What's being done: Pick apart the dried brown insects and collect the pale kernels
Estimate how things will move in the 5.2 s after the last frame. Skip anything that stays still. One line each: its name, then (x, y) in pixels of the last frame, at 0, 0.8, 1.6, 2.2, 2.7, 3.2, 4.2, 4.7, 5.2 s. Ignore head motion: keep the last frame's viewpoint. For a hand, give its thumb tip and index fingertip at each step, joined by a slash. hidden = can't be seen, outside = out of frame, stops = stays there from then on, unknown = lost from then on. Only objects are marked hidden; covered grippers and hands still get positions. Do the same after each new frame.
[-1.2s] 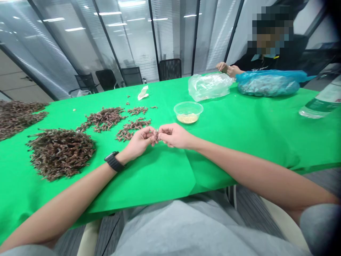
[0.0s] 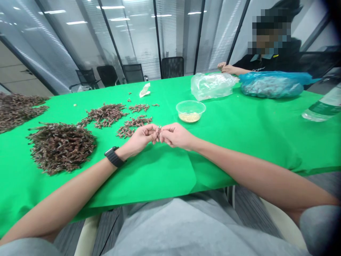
left hand: (161, 135)/(159, 135) (161, 132)/(158, 135) (161, 137)/(157, 140) (161, 139)/(156, 140) (161, 137)/(156, 139) (162, 141)/(155, 138) (159, 134)/(152, 135) (160, 136)/(154, 136) (161, 139)/(155, 139)
right hand: (161, 136)/(162, 142) (163, 132)/(165, 134) (161, 136)/(166, 137) (161, 137)/(166, 140) (162, 135)/(166, 138) (160, 137)/(166, 144) (159, 132)/(160, 136) (160, 135)/(163, 140) (161, 137)/(163, 144)

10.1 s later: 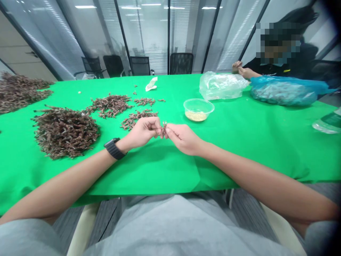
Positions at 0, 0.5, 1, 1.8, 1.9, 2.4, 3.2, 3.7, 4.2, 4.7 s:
dried brown insect piece: (164, 129) (164, 129) (164, 129) (164, 130) (164, 130) (164, 130) (161, 122) (161, 122) (164, 125) hidden
left hand: (167, 134)/(159, 133) (163, 135)/(159, 134) (162, 134)/(159, 135) (160, 135)/(160, 135) (160, 135)/(160, 136) (161, 134)/(160, 137) (162, 124)/(157, 127) (162, 124)/(156, 126) (165, 128)/(160, 129) (165, 133)/(162, 135)
right hand: (166, 130)/(164, 140) (166, 131)/(164, 140) (166, 131)/(165, 139) (166, 131)/(165, 139) (166, 131)/(165, 139) (166, 131)/(168, 140) (167, 124)/(167, 131) (166, 128)/(166, 128) (167, 128)/(166, 130) (168, 131)/(168, 133)

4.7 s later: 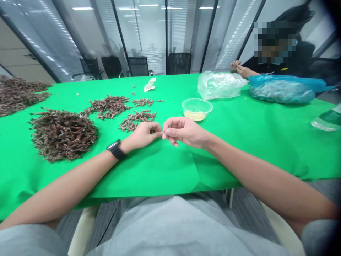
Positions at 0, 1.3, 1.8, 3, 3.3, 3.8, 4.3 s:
left hand: (163, 134)/(161, 135) (165, 126)/(164, 129) (169, 132)/(163, 132) (166, 130)/(164, 139) stops

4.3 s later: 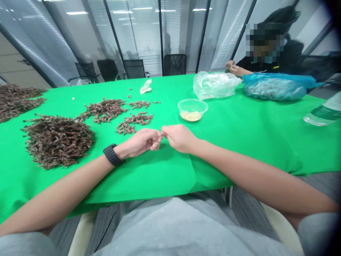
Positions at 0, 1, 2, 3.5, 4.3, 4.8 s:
left hand: (163, 134)/(160, 143) (156, 129)/(157, 132) (159, 131)/(160, 134) (164, 132)/(160, 131) (166, 135)/(162, 133) (166, 133)/(164, 131)
right hand: (165, 135)/(165, 138) (164, 129)/(162, 132) (164, 133)/(164, 131) (164, 130)/(166, 127) (163, 132)/(167, 127) (161, 133)/(169, 126)

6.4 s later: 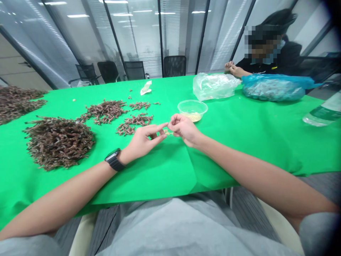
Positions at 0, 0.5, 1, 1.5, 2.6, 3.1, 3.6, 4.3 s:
dried brown insect piece: (168, 125) (167, 128) (167, 128) (167, 128) (166, 129) (165, 131) (165, 132) (166, 129)
left hand: (166, 137)/(169, 125) (166, 137)/(169, 127) (165, 135)/(168, 129) (165, 134)/(168, 129) (166, 135)/(168, 130) (164, 133)/(163, 133) (166, 135)/(164, 134) (167, 134)/(167, 129)
right hand: (166, 128)/(174, 123) (165, 131)/(172, 125) (166, 130)/(172, 124) (166, 129)/(173, 123) (165, 132)/(170, 125) (165, 133)/(170, 126) (165, 135)/(169, 128) (164, 129)/(171, 123)

